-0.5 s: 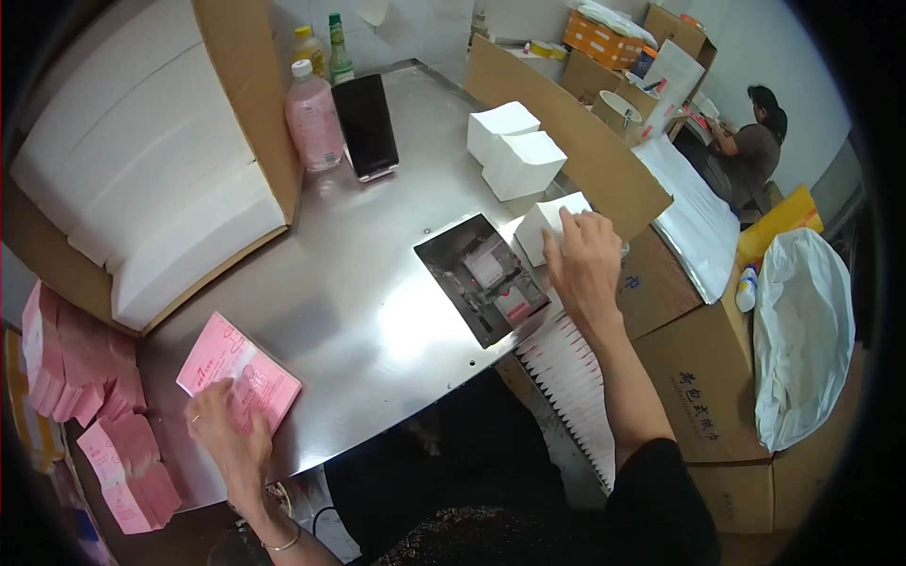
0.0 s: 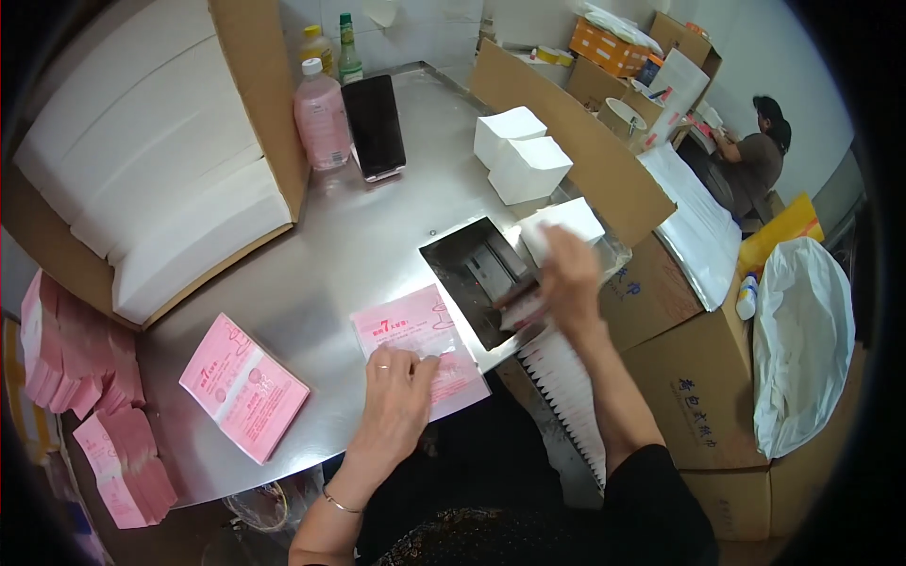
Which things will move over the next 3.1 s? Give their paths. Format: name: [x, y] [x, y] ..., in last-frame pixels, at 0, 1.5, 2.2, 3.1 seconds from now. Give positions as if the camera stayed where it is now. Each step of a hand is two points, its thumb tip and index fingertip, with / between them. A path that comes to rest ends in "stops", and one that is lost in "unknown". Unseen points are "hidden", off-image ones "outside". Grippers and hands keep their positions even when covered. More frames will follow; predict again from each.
pink printed plastic wrapper: [418, 350] [421, 302] [509, 279] hidden
pink printed plastic wrapper: [243, 386] [243, 386] [251, 379] [416, 337]
small bunch of white tissues: [569, 222] [569, 222] [547, 235] hidden
left hand: [408, 388]/[415, 361] [431, 391]/[426, 323] [253, 417]/[248, 399] [427, 378]/[404, 328]
right hand: [539, 270]/[538, 243] [435, 329]/[426, 311] [556, 239]/[557, 234] [414, 354]/[404, 334]

